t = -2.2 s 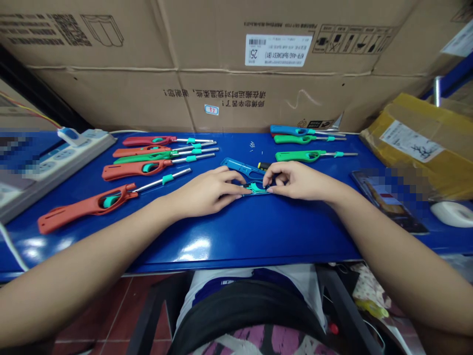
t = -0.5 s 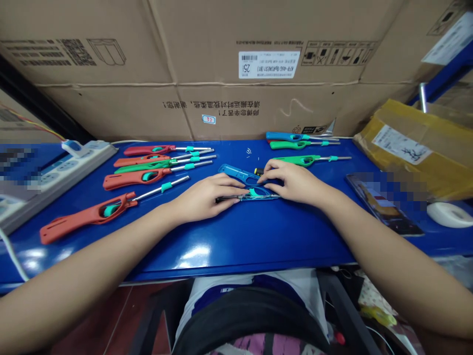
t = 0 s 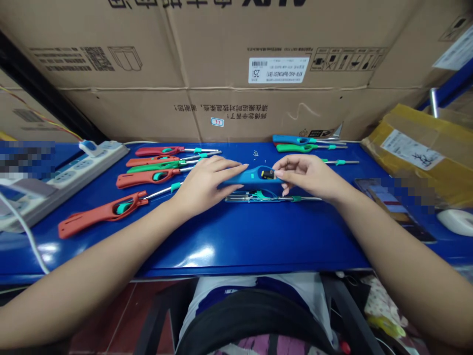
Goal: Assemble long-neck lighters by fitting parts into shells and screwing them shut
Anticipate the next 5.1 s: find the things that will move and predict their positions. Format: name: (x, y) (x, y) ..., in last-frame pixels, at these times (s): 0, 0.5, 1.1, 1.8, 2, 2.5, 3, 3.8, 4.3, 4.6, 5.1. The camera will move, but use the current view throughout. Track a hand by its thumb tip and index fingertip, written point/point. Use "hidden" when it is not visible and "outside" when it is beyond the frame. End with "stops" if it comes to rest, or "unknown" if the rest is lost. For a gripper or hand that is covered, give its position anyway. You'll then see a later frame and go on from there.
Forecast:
blue long-neck lighter: (260, 198) (255, 200) (255, 199) (255, 198) (255, 196) (255, 190) (254, 187) (253, 187) (251, 189) (254, 191) (266, 198)
blue lighter shell half: (251, 177) (249, 192) (248, 195) (250, 195) (250, 193) (250, 188) hidden hidden hidden hidden hidden
black and yellow screwdriver: (268, 175) (268, 175) (268, 175) (268, 175) (268, 175) (268, 175) (268, 175) (268, 175) (268, 175) (268, 175) (278, 175)
left hand: (240, 186)/(248, 167) (242, 205)/(249, 189) (240, 203)/(244, 192) (235, 204)/(242, 194) (240, 200)/(244, 194) (241, 195)/(239, 194) (245, 183)/(249, 189) (242, 193)/(230, 205) (245, 193)/(230, 203) (244, 187)/(226, 204) (247, 192)/(243, 197)
right hand: (269, 175)/(273, 172) (262, 200)/(257, 187) (262, 202)/(258, 191) (263, 202)/(258, 191) (264, 199)/(257, 195) (267, 198)/(263, 190) (268, 189)/(259, 185) (273, 189)/(267, 191) (269, 192)/(266, 195) (267, 197)/(271, 197) (267, 182)/(267, 175)

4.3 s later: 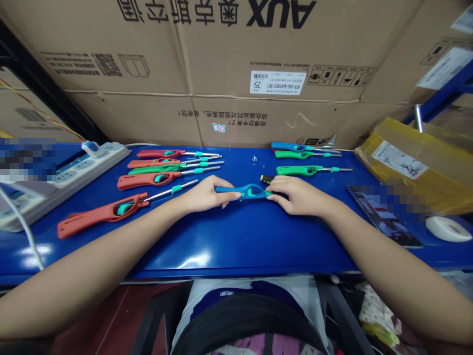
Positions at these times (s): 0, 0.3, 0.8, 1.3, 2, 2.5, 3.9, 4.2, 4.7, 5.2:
blue long-neck lighter: (251, 192) (254, 195) (265, 202) (270, 200) (273, 212) (279, 205) stops
black and yellow screwdriver: (266, 179) (266, 179) (275, 180) (303, 148) (294, 155) (291, 162) (284, 169) stops
left hand: (246, 196)/(230, 205) (244, 191)/(226, 206) (247, 195)/(243, 200) (246, 195)/(246, 196) (245, 214)/(252, 204) (257, 205)/(258, 198) (252, 199)/(251, 200) (252, 198)/(250, 199) (251, 199)/(250, 200) (248, 200)/(248, 201)
right hand: (268, 196)/(265, 198) (266, 200)/(270, 201) (267, 186)/(266, 179) (293, 152)/(303, 148) (286, 158)/(288, 152) (299, 148)/(301, 147) (293, 154)/(294, 152) (293, 154)/(294, 152) (293, 153)/(293, 151) (283, 159)/(284, 143)

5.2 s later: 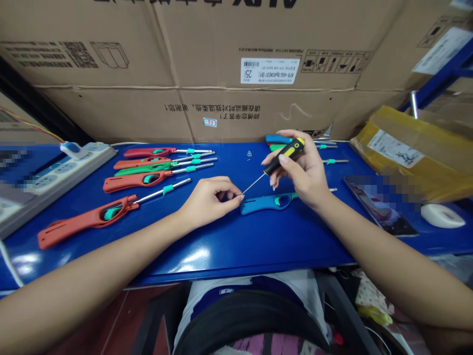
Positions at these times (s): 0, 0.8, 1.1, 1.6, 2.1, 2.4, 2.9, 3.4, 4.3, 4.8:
blue long-neck lighter: (275, 202) (267, 202) (267, 203) (266, 204) (265, 203) stops
black and yellow screwdriver: (276, 164) (270, 163) (267, 166) (263, 169) (260, 171) (256, 170) stops
left hand: (243, 197)/(243, 199) (249, 216)/(253, 201) stops
right hand: (278, 153)/(278, 136) (261, 155)/(268, 131) (259, 161)/(262, 134) (250, 172)/(257, 136) (253, 174)/(251, 145) (255, 173)/(248, 140) (250, 181)/(242, 153) (254, 176)/(241, 150) (257, 173)/(249, 142) (255, 175)/(245, 145)

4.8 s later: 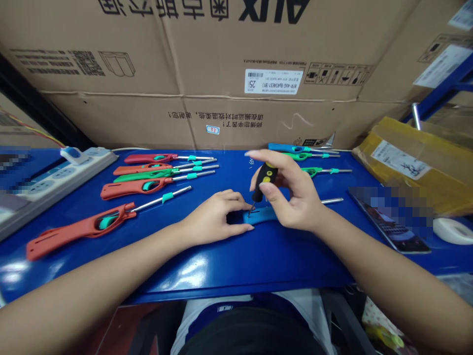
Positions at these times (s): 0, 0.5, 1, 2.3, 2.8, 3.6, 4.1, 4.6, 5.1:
right hand: (260, 187)/(250, 156) (256, 191)/(252, 162) (261, 189)/(248, 157) (259, 185)/(249, 161) (264, 186)/(244, 158) (268, 179)/(245, 157) (260, 184)/(246, 165) (257, 183)/(249, 166) (260, 184)/(242, 160)

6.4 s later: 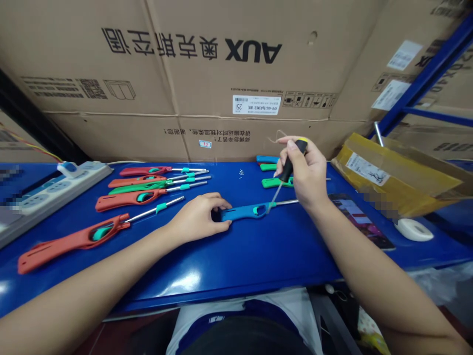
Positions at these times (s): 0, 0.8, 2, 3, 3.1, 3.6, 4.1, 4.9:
blue long-neck lighter: (253, 211) (200, 190) (285, 172) stops
black and yellow screwdriver: (288, 168) (279, 186) (265, 202) (251, 190) (255, 194) stops
green long-neck lighter: (281, 181) (270, 192) (253, 208) (247, 204) (242, 205) (239, 204) (238, 207) (241, 205)
left hand: (230, 222)/(233, 213) (167, 204)/(168, 188) (271, 179)/(268, 172) (234, 203)/(239, 204) (232, 199)/(235, 202) (231, 198)/(234, 202) (231, 200)/(233, 206) (239, 218)/(233, 215)
right hand: (283, 146)/(278, 144) (274, 196)/(270, 190) (255, 215)/(250, 202) (253, 190)/(252, 194) (250, 199)/(252, 198) (240, 206)/(249, 201) (247, 205)/(247, 206) (250, 215)/(249, 207)

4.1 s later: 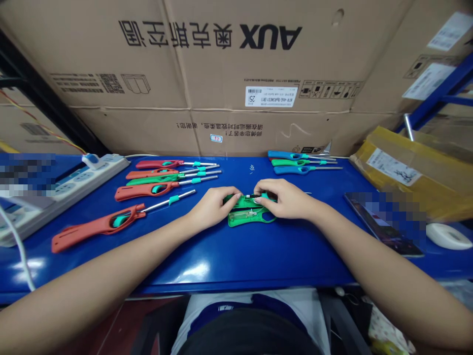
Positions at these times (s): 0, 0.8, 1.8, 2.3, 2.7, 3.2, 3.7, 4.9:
green long-neck lighter: (248, 202) (251, 200) (248, 200) (251, 199) (251, 198) (256, 197) stops
left hand: (241, 195)/(243, 201) (249, 213)/(243, 210) (238, 199)/(235, 198) (245, 218)/(244, 211) (237, 222)/(240, 218) (246, 226)/(246, 219) (248, 209)/(247, 197) (246, 211)/(247, 209)
right hand: (258, 200)/(258, 201) (260, 210)/(260, 202) (265, 201)/(269, 205) (263, 198)/(262, 202) (271, 204)/(260, 201) (283, 196)/(279, 194) (286, 198)/(285, 194) (281, 213)/(283, 212)

